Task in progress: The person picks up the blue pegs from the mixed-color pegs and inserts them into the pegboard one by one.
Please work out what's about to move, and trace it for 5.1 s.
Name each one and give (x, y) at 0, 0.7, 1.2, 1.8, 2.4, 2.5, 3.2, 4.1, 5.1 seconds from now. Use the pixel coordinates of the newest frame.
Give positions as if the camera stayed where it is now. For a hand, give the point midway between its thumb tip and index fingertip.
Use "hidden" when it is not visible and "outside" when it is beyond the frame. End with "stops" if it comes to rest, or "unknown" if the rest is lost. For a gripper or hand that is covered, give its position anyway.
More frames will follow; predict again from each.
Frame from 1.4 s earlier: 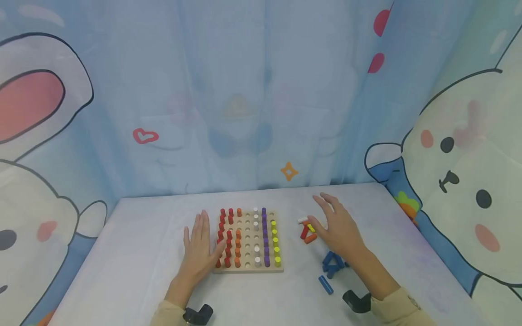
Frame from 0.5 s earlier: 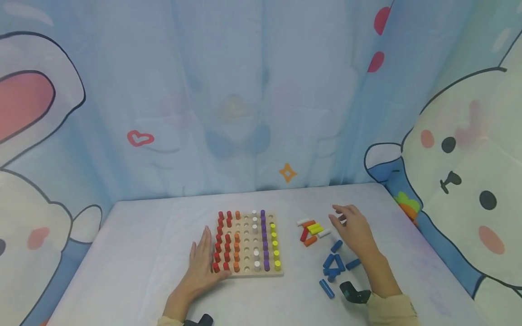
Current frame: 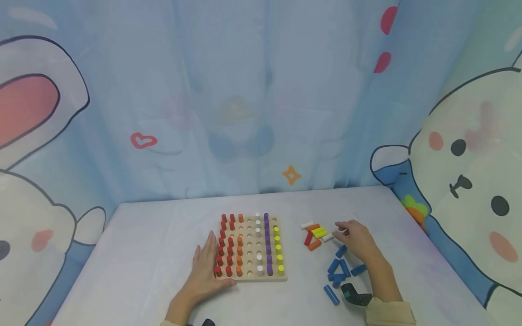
blue wooden peg: (341, 251) (341, 251) (341, 251) (341, 251) (342, 251) (342, 251) (340, 252) (337, 247) (336, 234)
right hand: (347, 227) (351, 235) (352, 239) (352, 243) (354, 247) (354, 247) (354, 247) (351, 245) (350, 233)

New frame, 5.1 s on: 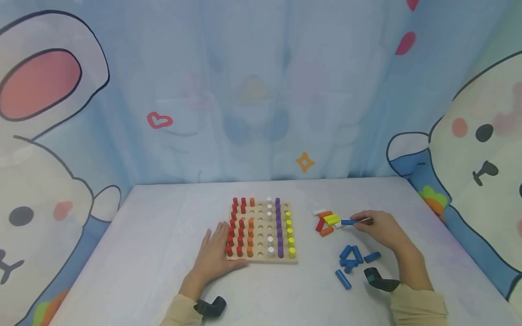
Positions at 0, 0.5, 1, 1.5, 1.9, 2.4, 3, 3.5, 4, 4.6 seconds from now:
blue wooden peg: (349, 222) (344, 217) (331, 210) (313, 206) (303, 200) (292, 197) (284, 199) (279, 199) (273, 199) (266, 201)
right hand: (364, 222) (360, 215) (346, 209) (330, 204) (319, 199) (310, 195) (303, 197) (296, 197) (290, 197) (282, 199)

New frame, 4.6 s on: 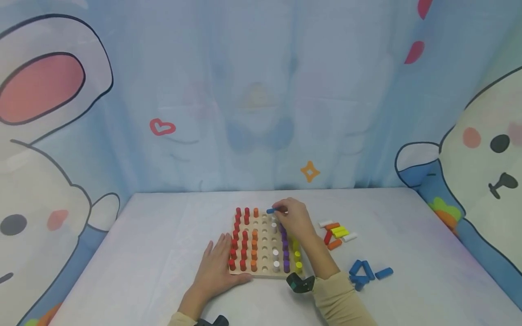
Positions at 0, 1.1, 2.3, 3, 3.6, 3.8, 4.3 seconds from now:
right hand: (288, 209) (281, 212) (278, 211) (278, 210) (278, 210) (278, 211) (282, 208)

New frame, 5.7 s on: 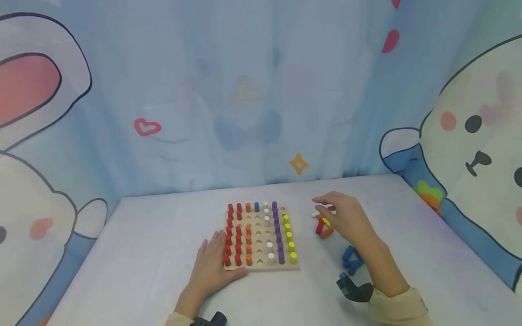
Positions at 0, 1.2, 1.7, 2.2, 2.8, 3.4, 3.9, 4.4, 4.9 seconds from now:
blue wooden peg: hidden (375, 258) (373, 257) (365, 249) (363, 245) (360, 241) (360, 240) (358, 235) (356, 232)

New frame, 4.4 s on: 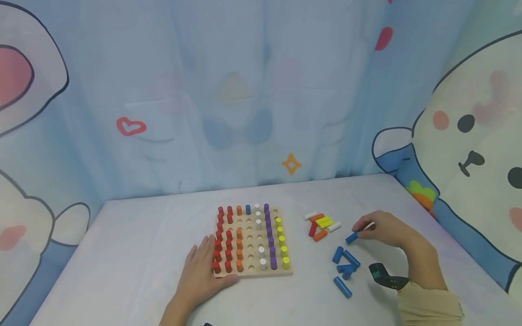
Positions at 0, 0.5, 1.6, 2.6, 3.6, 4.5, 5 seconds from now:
blue wooden peg: (352, 237) (350, 234) (345, 226) (317, 224) (292, 221) (258, 214) (253, 213)
right hand: (367, 233) (365, 228) (359, 222) (332, 221) (308, 216) (275, 212) (271, 212)

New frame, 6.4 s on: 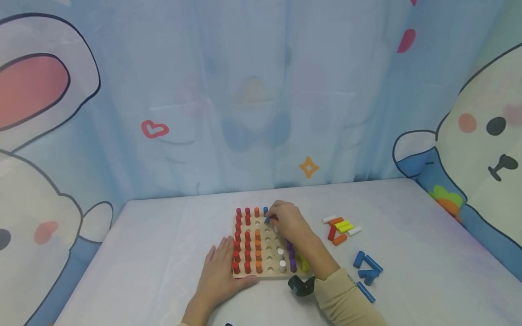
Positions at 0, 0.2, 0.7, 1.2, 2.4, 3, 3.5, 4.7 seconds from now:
right hand: (283, 216) (283, 217) (282, 218) (280, 217) (282, 210) (298, 206) (325, 200) (369, 246)

